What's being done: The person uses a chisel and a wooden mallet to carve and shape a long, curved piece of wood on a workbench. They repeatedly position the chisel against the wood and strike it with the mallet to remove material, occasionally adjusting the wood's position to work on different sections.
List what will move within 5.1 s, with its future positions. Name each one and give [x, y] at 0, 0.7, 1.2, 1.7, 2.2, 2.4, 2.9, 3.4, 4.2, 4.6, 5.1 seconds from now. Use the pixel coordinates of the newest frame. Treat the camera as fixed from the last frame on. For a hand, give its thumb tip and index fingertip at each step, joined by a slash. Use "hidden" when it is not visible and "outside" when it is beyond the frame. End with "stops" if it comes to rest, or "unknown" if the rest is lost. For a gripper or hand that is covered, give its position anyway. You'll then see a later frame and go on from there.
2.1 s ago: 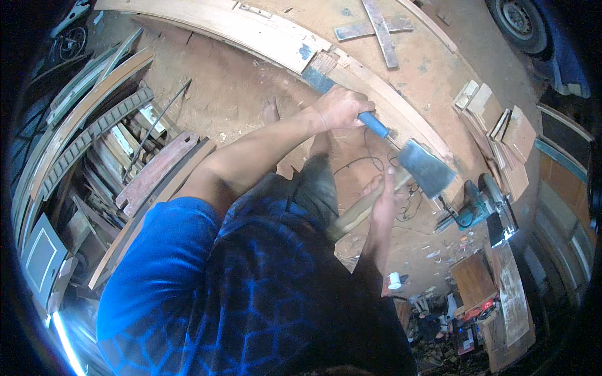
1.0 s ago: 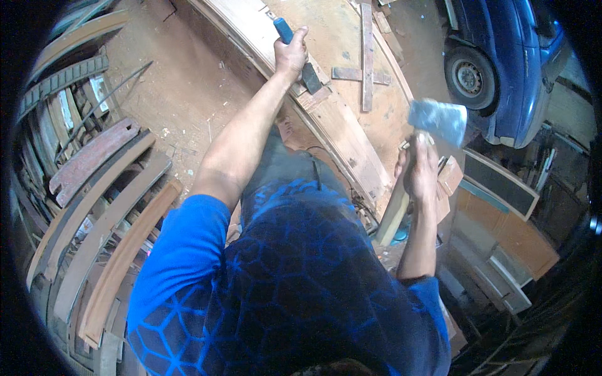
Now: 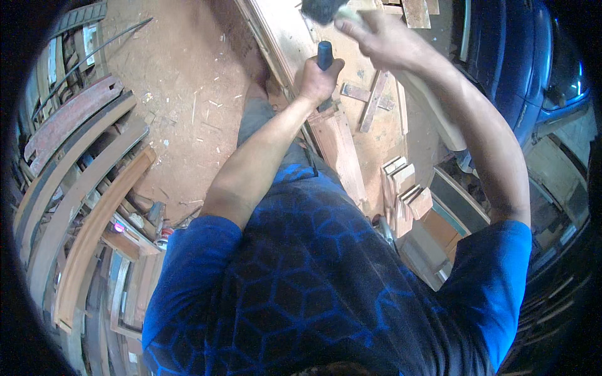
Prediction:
blue-handled chisel: [325, 75] [323, 70] [329, 76] [325, 73] [324, 75] [327, 78] [323, 77] [323, 76] [317, 82] [311, 77] [315, 86]
hatchet with wooden handle: [384, 45] [421, 37] [406, 35] [401, 39] [423, 42] [392, 71] [386, 67] [374, 50] [407, 42] [372, 42] [388, 30]
left hand: [342, 62]/[334, 72] [338, 55]/[332, 65] [345, 64]/[338, 73] [339, 61]/[334, 70] [335, 64]/[330, 76] [345, 70]/[337, 76] [340, 64]/[334, 72] [336, 64]/[329, 73] [333, 75]/[325, 83] [324, 63]/[320, 74] [332, 77]/[325, 85]
right hand: [335, 23]/[358, 30] outside/[384, 4] [352, 14]/[366, 20] [349, 20]/[370, 33] outside/[383, 12] [353, 51]/[374, 58] [340, 46]/[362, 58] [324, 25]/[350, 38] outside/[359, 9] [305, 7]/[330, 15] outside

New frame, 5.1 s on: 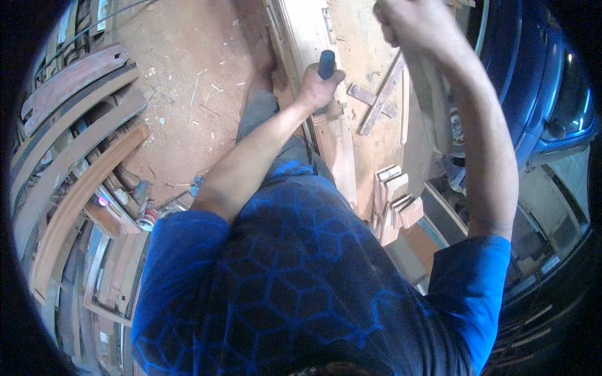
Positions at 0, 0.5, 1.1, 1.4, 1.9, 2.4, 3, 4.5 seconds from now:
blue-handled chisel: [324, 81] [323, 78] [324, 85] [325, 76] [322, 79] [315, 94] [336, 84] [326, 84]
hatchet with wooden handle: [412, 33] [410, 44] [376, 75] [390, 53] [390, 75] [368, 82] [422, 74] [417, 76]
left hand: [342, 75]/[334, 82] [340, 70]/[331, 79] [339, 73]/[333, 81] [344, 67]/[337, 75] [339, 72]/[332, 80] [332, 73]/[329, 81] [354, 78]/[345, 82] [339, 70]/[336, 77]
right hand: outside [353, 1]/[367, 12] [338, 58]/[359, 59] [345, 26]/[364, 36] [345, 54]/[365, 56] [329, 63]/[349, 65] [387, 32]/[392, 41] [382, 41]/[390, 59]

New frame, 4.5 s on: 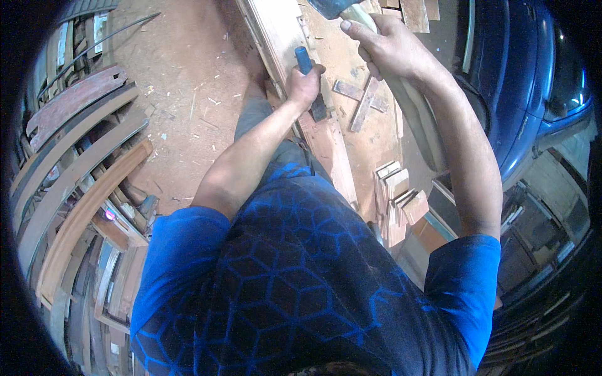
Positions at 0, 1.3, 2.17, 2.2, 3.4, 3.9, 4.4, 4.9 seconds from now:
blue-handled chisel: [309, 83] [352, 153] [350, 143] [350, 142] [318, 150] [294, 237] [283, 214] [313, 211]
hatchet with wooden handle: [386, 55] [421, 177] [442, 214] [433, 213] [370, 156] stops
long notched wooden plank: [286, 42] [286, 42] [286, 42] [286, 42] [286, 42] [280, 28] [288, 0] [284, 38]
left hand: [321, 67]/[320, 75] [370, 166]/[366, 159] [368, 150]/[366, 144] [368, 150]/[366, 143] [329, 181]/[354, 145] [278, 50]/[311, 57] [279, 43]/[305, 35] [274, 28]/[296, 25]
right hand: [342, 25]/[358, 43] [420, 155]/[414, 162] [417, 192]/[414, 187] [405, 193]/[407, 188] [302, 139]/[316, 121] [296, 228]/[296, 228] [283, 202]/[281, 202] [328, 202]/[311, 200]

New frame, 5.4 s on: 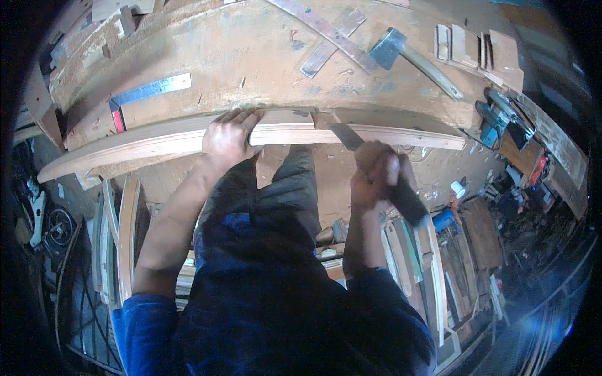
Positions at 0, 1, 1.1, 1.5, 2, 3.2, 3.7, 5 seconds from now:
blue-handled chisel: [378, 171] [354, 134] [379, 150] [388, 184] [362, 147] [382, 150] [345, 133] [395, 169]
right hand: [384, 148]/[373, 169] [357, 121]/[357, 124] [375, 126]/[366, 132] [387, 157]/[377, 173] [370, 141]/[353, 162] [396, 133]/[380, 144] [343, 107]/[329, 122] [418, 162]/[398, 164]

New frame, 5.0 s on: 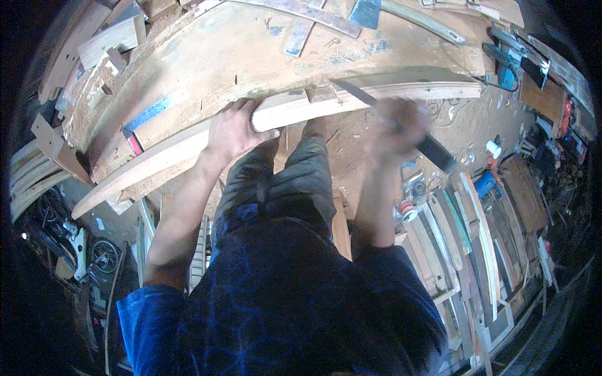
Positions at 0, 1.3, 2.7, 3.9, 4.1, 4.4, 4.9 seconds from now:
blue-handled chisel: [397, 122] [379, 114] [391, 91] [404, 91] [383, 89] [386, 89] [396, 90]
left hand: [272, 133]/[261, 101] [271, 77]/[267, 77] [244, 131]/[237, 107] [247, 132]/[240, 108] [250, 128]/[240, 106] [250, 130]/[239, 108] [250, 128]/[243, 104]
right hand: [420, 109]/[400, 116] [367, 83]/[379, 93] [406, 59]/[398, 87] [439, 70]/[424, 88] [402, 63]/[402, 88] [408, 64]/[405, 84] [404, 62]/[387, 76]

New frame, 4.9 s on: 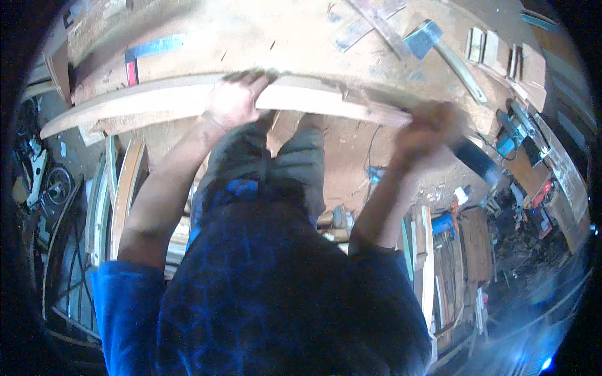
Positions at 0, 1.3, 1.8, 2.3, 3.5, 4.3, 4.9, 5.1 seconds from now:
blue-handled chisel: [435, 128] [419, 118] [411, 129] [422, 136] [401, 111] [421, 167] [422, 169] [409, 141]
right hand: [453, 109]/[432, 113] [455, 113]/[423, 110] [419, 110]/[402, 122] [433, 120]/[425, 128] [407, 86]/[404, 96] [416, 121]/[403, 121] [431, 137]/[411, 147] [429, 126]/[408, 132]

